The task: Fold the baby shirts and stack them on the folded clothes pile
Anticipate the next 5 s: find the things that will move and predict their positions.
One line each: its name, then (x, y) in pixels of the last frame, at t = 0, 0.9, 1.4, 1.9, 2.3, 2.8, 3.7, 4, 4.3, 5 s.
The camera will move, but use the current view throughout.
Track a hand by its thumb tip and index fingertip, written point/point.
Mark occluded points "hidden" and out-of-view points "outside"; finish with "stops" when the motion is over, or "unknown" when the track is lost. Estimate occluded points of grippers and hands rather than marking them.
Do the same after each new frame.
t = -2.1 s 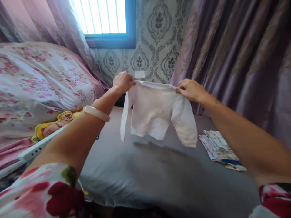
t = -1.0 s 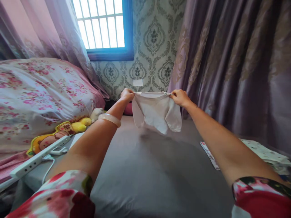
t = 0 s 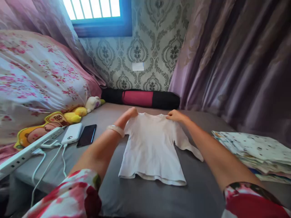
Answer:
white long-sleeved baby shirt: (152, 145) (152, 149) (148, 135) (152, 133) (148, 130) (148, 132) (150, 133) (151, 133) (151, 133) (147, 134)
left hand: (138, 114)/(139, 114) (145, 120)/(143, 120) (145, 113)/(143, 113) (156, 117)/(156, 116) (166, 123)/(167, 121) (169, 125)/(167, 121) (170, 124)/(166, 119) (156, 128)/(154, 126) (151, 133)/(149, 129) (123, 123)/(120, 122)
right hand: (166, 118)/(168, 119) (160, 122)/(160, 123) (157, 115)/(158, 116) unknown

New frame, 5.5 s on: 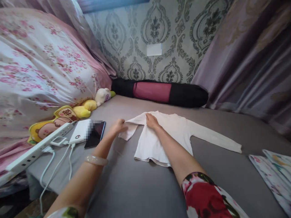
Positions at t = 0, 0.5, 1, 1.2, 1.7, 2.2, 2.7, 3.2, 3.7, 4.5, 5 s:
left hand: (126, 127)/(125, 127) (117, 123)/(119, 122) (117, 117)/(117, 116) (115, 114)/(115, 112) (123, 117)/(121, 115) (140, 145)/(135, 148) (142, 150)/(134, 153) (141, 147)/(139, 135) (141, 150)/(139, 148) (143, 127)/(142, 126) (142, 126)/(143, 123)
right hand: (147, 117)/(145, 114) (144, 118)/(145, 114) (144, 118)/(145, 114) (143, 117)/(145, 113) (143, 115)/(146, 112) (188, 142)/(188, 148) (190, 167)/(193, 172) (192, 165)/(189, 154) (195, 169)/(188, 162) (189, 136)/(188, 136) (194, 139)/(189, 135)

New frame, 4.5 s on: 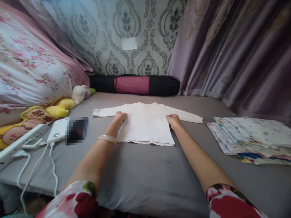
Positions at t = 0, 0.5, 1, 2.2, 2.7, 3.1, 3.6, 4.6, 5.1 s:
white long-sleeved baby shirt: (146, 122) (146, 122) (146, 122) (146, 122) (146, 122) (146, 122) (146, 122) (151, 123) (152, 122)
left hand: (127, 117)/(126, 116) (125, 116)/(126, 113) (140, 123)/(141, 120) (146, 133)/(144, 125) (148, 138)/(146, 127) (148, 138)/(146, 127) (149, 138)/(146, 127) (156, 113)/(157, 107) (167, 112)/(163, 106)
right hand: (167, 118)/(166, 118) (170, 119)/(166, 117) (155, 124)/(154, 119) (152, 133)/(152, 124) (169, 118)/(171, 113) (190, 117)/(190, 115) (192, 112)/(193, 111) (193, 99)/(195, 97) (197, 103)/(195, 100)

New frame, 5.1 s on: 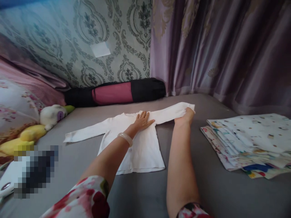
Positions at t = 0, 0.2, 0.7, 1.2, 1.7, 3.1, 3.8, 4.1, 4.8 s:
white long-sleeved baby shirt: (135, 140) (134, 139) (134, 140) (133, 140) (129, 140) (131, 140) stops
left hand: (154, 121)/(150, 113) (155, 120)/(151, 114) (156, 127)/(152, 115) (152, 126)/(151, 115) (120, 117)/(123, 119) (119, 125)/(122, 121) (119, 125)/(122, 122) (126, 124)/(126, 120) (121, 125)/(123, 124)
right hand: (185, 106)/(182, 102) (184, 103)/(181, 101) (180, 103)/(180, 100) (158, 101)/(159, 98) (125, 115)/(129, 110) (134, 121)/(138, 116) (140, 119)/(147, 114) (135, 116)/(139, 111) (126, 119)/(129, 112)

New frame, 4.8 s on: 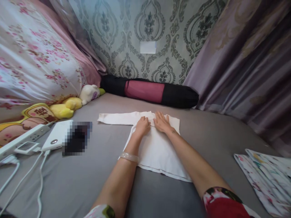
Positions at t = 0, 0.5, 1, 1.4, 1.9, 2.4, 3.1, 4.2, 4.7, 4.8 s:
left hand: (149, 123)/(149, 122) (141, 120)/(142, 117) (115, 115)/(114, 113) (112, 118)/(107, 116) (111, 114)/(108, 111) (118, 98)/(124, 95) (163, 116)/(163, 113) (144, 119)/(144, 117) (155, 123)/(154, 119) (155, 123)/(153, 118)
right hand: (155, 118)/(157, 113) (147, 118)/(147, 114) (135, 117)/(137, 113) (133, 119)/(136, 114) (136, 117)/(136, 113) (134, 120)/(136, 115) (166, 117)/(161, 117) (171, 126)/(168, 122) (157, 124)/(158, 120) (157, 124)/(158, 119)

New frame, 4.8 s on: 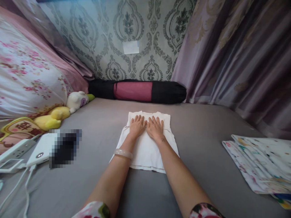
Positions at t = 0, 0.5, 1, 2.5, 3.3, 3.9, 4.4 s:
white long-sleeved baby shirt: (146, 138) (146, 138) (146, 138) (147, 142) (149, 131) (149, 122) (149, 122)
left hand: (145, 122)/(144, 117) (140, 122)/(141, 118) (127, 123)/(125, 123) (120, 160)/(121, 145) (122, 129)/(122, 131) (129, 112)/(130, 115) (132, 112)/(130, 113)
right hand: (148, 122)/(149, 118) (153, 122)/(155, 118) (168, 123)/(168, 123) (176, 164)/(171, 160) (177, 132)/(175, 131) (171, 117)/(171, 117) (169, 116)/(171, 118)

